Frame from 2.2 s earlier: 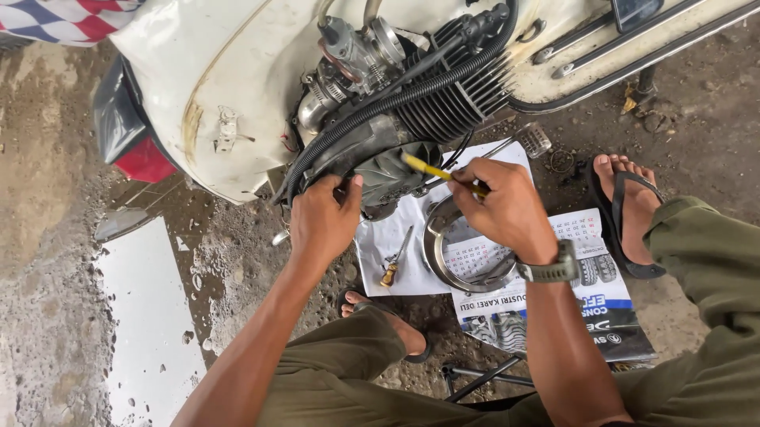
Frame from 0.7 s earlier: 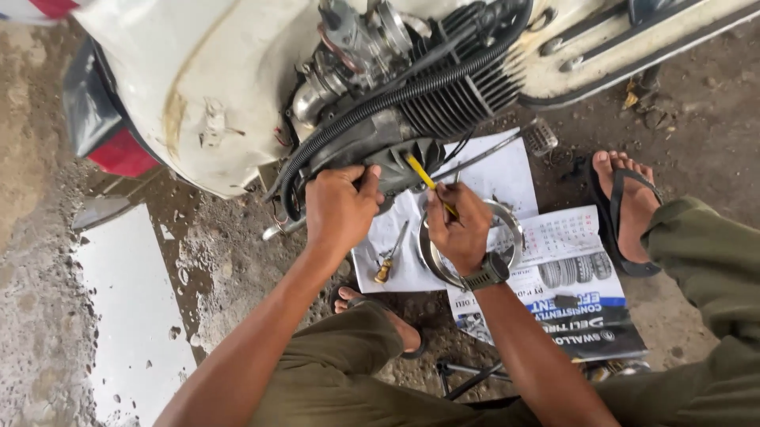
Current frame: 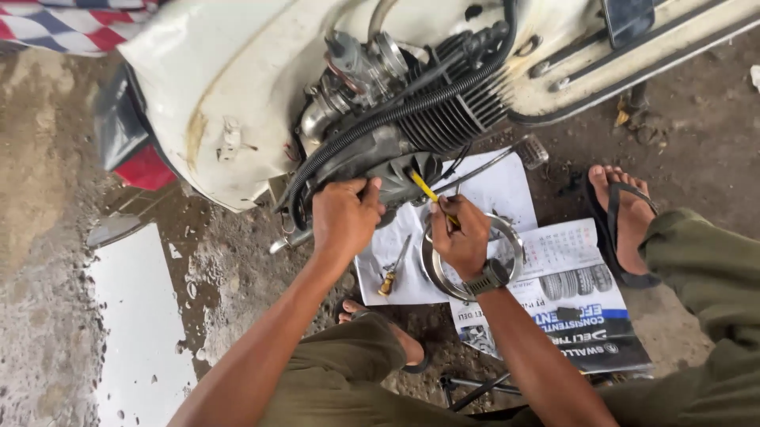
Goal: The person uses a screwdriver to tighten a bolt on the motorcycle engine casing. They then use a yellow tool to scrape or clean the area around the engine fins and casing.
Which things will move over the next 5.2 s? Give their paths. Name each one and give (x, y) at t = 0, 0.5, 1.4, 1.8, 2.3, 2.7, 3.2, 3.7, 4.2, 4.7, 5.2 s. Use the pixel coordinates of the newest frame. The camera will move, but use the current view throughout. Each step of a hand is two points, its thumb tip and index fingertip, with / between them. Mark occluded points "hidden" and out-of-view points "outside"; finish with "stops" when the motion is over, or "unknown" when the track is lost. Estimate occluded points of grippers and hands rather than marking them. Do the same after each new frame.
small yellow-handled brush: (432, 196) (426, 189) (447, 190) (453, 185) (452, 184) (463, 169) (461, 172) (453, 178) (438, 196) (430, 188) (437, 195)
left hand: (379, 186)/(381, 193) (380, 184)/(383, 190) (429, 182)/(419, 194) (405, 180)/(389, 184) (397, 171)/(394, 185) (385, 178)/(394, 199) (387, 179)/(392, 208) (364, 193)/(358, 214) (363, 194)/(368, 209) stops
right hand: (436, 202)/(437, 211) (429, 195)/(431, 204) (450, 195)/(449, 207) (457, 191)/(458, 201) (457, 193)/(456, 203) (466, 186)/(468, 181) (469, 189)/(474, 189) (459, 191)/(463, 192) (439, 202)/(442, 210) (432, 195)/(435, 207) (440, 203)/(440, 211)

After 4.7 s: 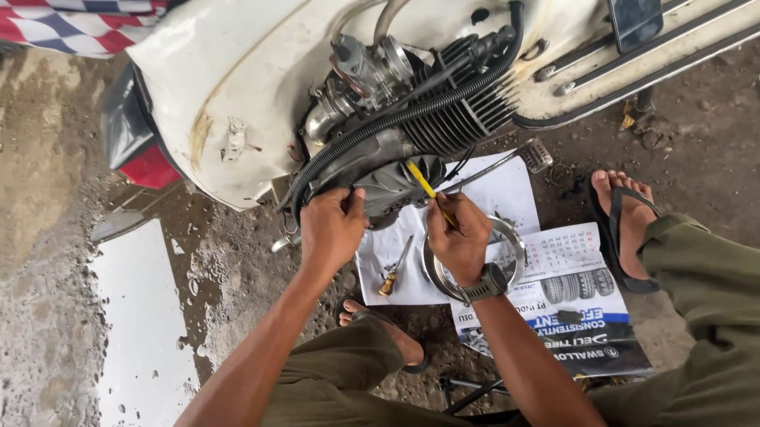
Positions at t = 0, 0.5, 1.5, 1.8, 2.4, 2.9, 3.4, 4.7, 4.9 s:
small yellow-handled brush: (430, 192) (436, 199) (437, 200) (435, 201) (431, 194) (464, 176) (454, 172) (429, 197) (421, 195)
left hand: (364, 198)/(368, 212) (362, 199)/(366, 209) (362, 199)/(367, 208) (361, 196)/(369, 209) (364, 199)/(370, 215) (364, 193)/(376, 210) (369, 191)/(380, 204) (371, 192)/(374, 194) (373, 191)/(374, 194)
right hand: (432, 199)/(434, 211) (439, 207)/(439, 215) (440, 206)/(442, 217) (440, 207)/(442, 217) (433, 201)/(436, 209) (466, 184)/(469, 184) (460, 182)/(465, 182) (433, 204)/(435, 212) (427, 201)/(429, 209)

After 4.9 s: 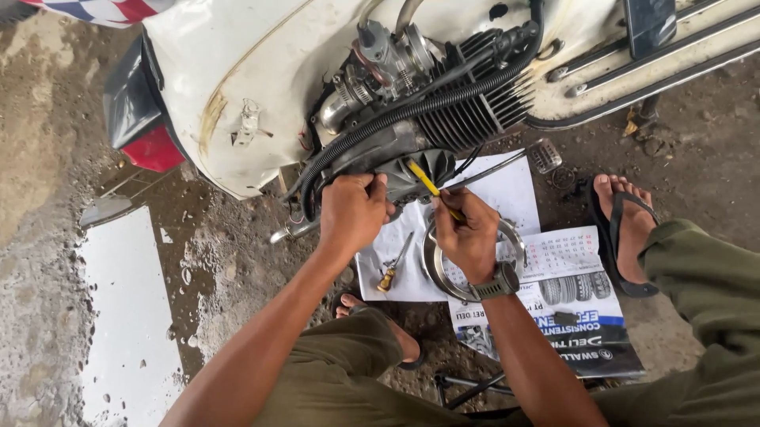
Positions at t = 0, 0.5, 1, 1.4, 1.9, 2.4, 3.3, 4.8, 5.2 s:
small yellow-handled brush: (433, 190) (435, 191) (435, 192) (437, 195) (432, 188) (439, 193) (447, 194) (445, 190) (450, 187)
left hand: (385, 184)/(385, 187) (386, 187)/(388, 193) (384, 188)/(385, 194) (379, 195)/(379, 201) (360, 207)/(357, 217) (364, 194)/(371, 203) (380, 182)/(382, 190) (379, 190)/(374, 189) (379, 189)/(383, 193)

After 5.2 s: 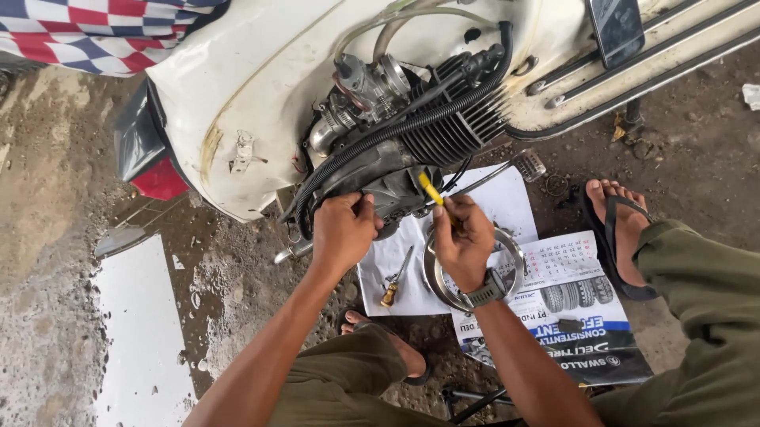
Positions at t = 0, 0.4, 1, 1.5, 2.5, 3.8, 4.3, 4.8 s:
small yellow-handled brush: (437, 199) (418, 203) (426, 200) (421, 199) (423, 201) stops
right hand: (441, 204)/(439, 211) (423, 210)/(426, 222) (429, 207)/(434, 219) (428, 207)/(431, 221) (431, 205)/(434, 216) (434, 209)/(435, 225) (425, 209)/(432, 223) (432, 209)/(433, 227)

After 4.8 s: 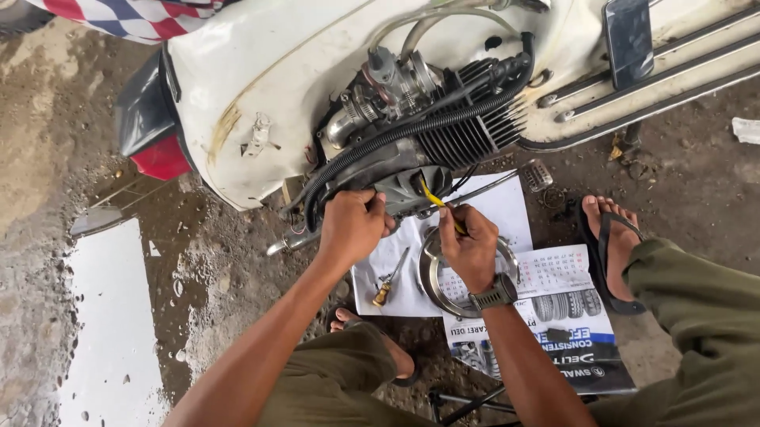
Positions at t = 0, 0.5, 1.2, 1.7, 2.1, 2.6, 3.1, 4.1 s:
left hand: (384, 202)/(383, 203) (385, 202)/(384, 202) (385, 202)/(387, 201) (385, 204)/(389, 207) (388, 205)/(388, 205) (387, 202)/(388, 203) (385, 200)/(396, 220) (384, 200)/(391, 224)

